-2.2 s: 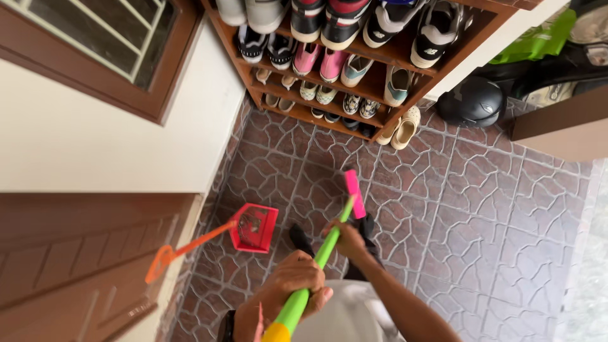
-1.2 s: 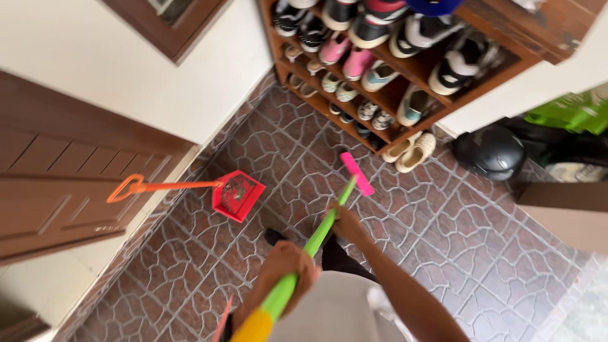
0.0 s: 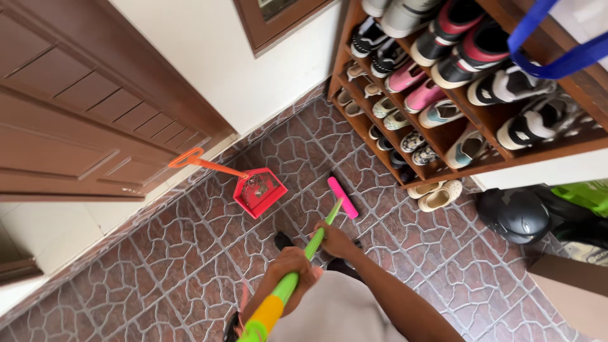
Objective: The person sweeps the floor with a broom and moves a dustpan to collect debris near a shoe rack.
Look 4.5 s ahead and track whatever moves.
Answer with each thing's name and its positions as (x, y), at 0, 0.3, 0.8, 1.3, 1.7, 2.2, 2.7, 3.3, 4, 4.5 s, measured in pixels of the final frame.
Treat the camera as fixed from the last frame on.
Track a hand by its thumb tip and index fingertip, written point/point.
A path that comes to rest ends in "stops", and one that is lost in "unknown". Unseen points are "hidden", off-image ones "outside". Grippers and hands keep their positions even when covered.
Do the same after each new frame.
pink broom with green handle: (319, 235) (312, 243) (298, 225) (268, 212) (292, 198) (299, 159) (281, 196) (266, 193) (301, 188) (371, 118)
left hand: (319, 273)/(304, 279) (318, 309)/(293, 309) (284, 279)/(266, 275) (239, 276)/(221, 273) (276, 238)/(257, 237) (290, 186)/(278, 183) (294, 222)/(276, 227) (267, 212)/(256, 221) (288, 209)/(275, 207) (280, 196)/(273, 187)
right hand: (313, 237)/(316, 231) (309, 248)/(312, 243) (300, 226)/(300, 217) (275, 219)/(277, 213) (293, 206)/(295, 198) (303, 173)/(304, 165) (283, 207)/(284, 204) (271, 199)/(273, 191) (303, 195)/(307, 187) (351, 117)/(355, 126)

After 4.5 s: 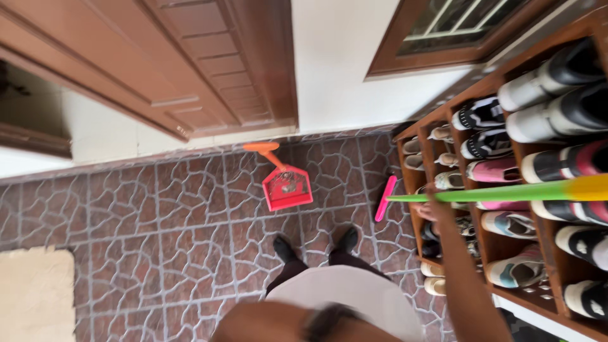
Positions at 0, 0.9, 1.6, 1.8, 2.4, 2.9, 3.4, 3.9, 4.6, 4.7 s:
pink broom with green handle: (447, 197) (449, 222) (410, 219) (398, 220) (395, 228) (375, 234) (320, 247) (304, 243) (276, 246) (290, 237)
red dustpan with long orange handle: (286, 184) (284, 179) (232, 207) (223, 211) (226, 214) stops
left hand: (342, 247)/(340, 234) (267, 159)/(270, 156) (161, 200)/(159, 195) (142, 208)/(141, 204) (129, 214)/(130, 213) (155, 221)/(134, 213) (311, 292)/(287, 292) (265, 301)/(258, 296) (262, 289)/(241, 297) (265, 288)/(246, 297)
right hand: (428, 185)/(425, 193) (431, 208)/(430, 210) (393, 209)/(392, 212) (380, 211)/(381, 213) (375, 218)/(376, 222) (358, 225)/(360, 224) (318, 241)/(324, 241) (304, 238)/(309, 236) (276, 246)/(282, 244) (295, 242)/(295, 238)

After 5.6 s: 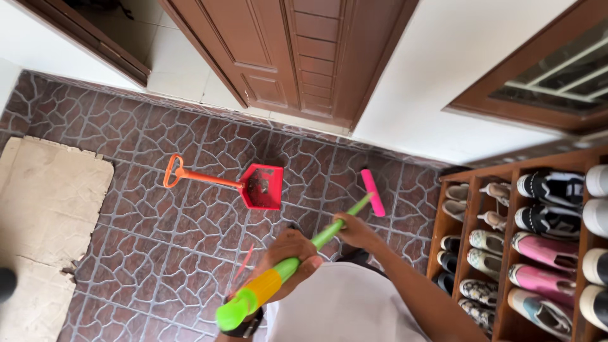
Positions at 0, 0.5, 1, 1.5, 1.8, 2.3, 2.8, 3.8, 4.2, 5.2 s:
pink broom with green handle: (335, 227) (317, 232) (332, 229) (312, 236) (308, 239) (290, 231) (286, 248) (280, 223) (301, 230) (341, 241)
left hand: (318, 260)/(305, 264) (313, 268)/(299, 269) (330, 284)/(322, 280) (326, 311)/(307, 311) (328, 304)/(305, 312) (289, 297)/(272, 309) (290, 310)/(267, 322) (285, 266)/(269, 275) (304, 291)/(283, 295) (310, 279)/(305, 280)
right hand: (332, 229)/(336, 226) (317, 232)/(321, 228) (327, 220)/(334, 216) (308, 228)/(315, 224) (303, 233)/(311, 229) (287, 226)/(294, 221) (284, 244)/(294, 238) (282, 221)/(289, 216) (298, 232)/(306, 229) (339, 236)/(349, 235)

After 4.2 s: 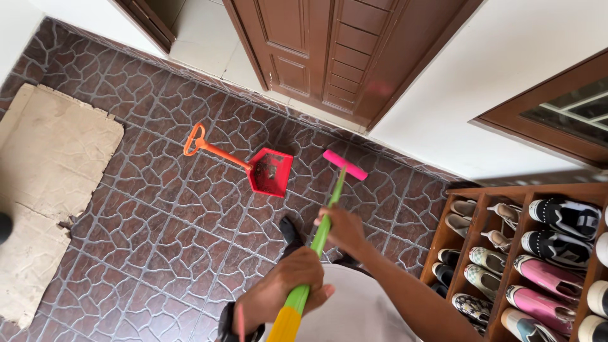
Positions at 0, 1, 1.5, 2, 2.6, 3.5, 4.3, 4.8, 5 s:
pink broom with green handle: (325, 224) (361, 241) (293, 229) (337, 247) (267, 220) (273, 230) (401, 272) (384, 284) (391, 275)
left hand: (333, 291)/(311, 292) (335, 278)/(329, 278) (291, 303)/(277, 300) (287, 297)/(279, 285) (265, 314)/(237, 319) (271, 313)/(248, 319) (189, 146)/(172, 135) (195, 153)/(198, 161) (185, 172)/(189, 177)
right hand: (316, 224)/(323, 222) (353, 234)/(363, 235) (278, 224)/(290, 224) (336, 250)/(339, 245) (259, 220)/(268, 216) (266, 229)/(277, 228) (390, 262)/(392, 258) (384, 265)/(381, 269) (385, 263)/(386, 264)

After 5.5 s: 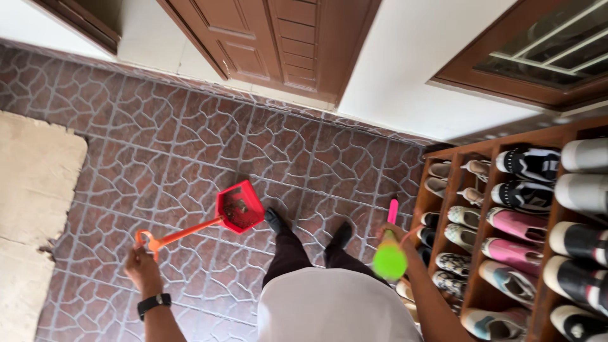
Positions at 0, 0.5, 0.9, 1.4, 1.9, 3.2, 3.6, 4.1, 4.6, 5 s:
pink broom with green handle: (389, 237) (381, 244) (362, 245) (312, 282) (317, 290) (299, 305) (286, 314) (294, 298) (264, 318) (289, 269)
red dustpan with long orange handle: (236, 209) (245, 230) stops
left hand: (137, 242)/(145, 240) (147, 279)/(150, 278) (236, 285)/(218, 266) outside outside outside outside outside outside outside
right hand: (384, 225)/(380, 228) (377, 241)/(377, 236) (353, 240)/(359, 237) (309, 263)/(316, 260) (313, 273)/(320, 267) (295, 284)/(301, 275) (290, 293)/(292, 284) (293, 279)/(302, 273) (265, 300)/(270, 289) (290, 253)/(295, 236)

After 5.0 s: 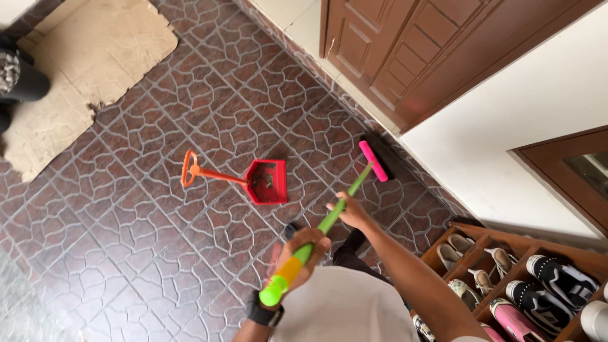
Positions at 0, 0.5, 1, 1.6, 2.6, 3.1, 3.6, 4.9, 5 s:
pink broom with green handle: (338, 208) (304, 200) (294, 205) (307, 176) (354, 225) (332, 248) (385, 236) (383, 236) (389, 238)
left hand: (326, 245)/(317, 239) (291, 257)/(283, 256) (287, 233)/(277, 241) (309, 210)/(301, 210) (350, 269)/(337, 269) (344, 307)/(316, 306) (395, 289)/(382, 280) (387, 280)/(372, 275) (392, 280)/(375, 275)
right hand: (328, 206)/(337, 197) (296, 200)/(304, 196) (288, 205)/(297, 204) (300, 180)/(303, 165) (340, 224)/(349, 218) (313, 248)/(327, 247) (367, 228)/(378, 225) (362, 235)/(366, 233) (366, 237)/(370, 233)

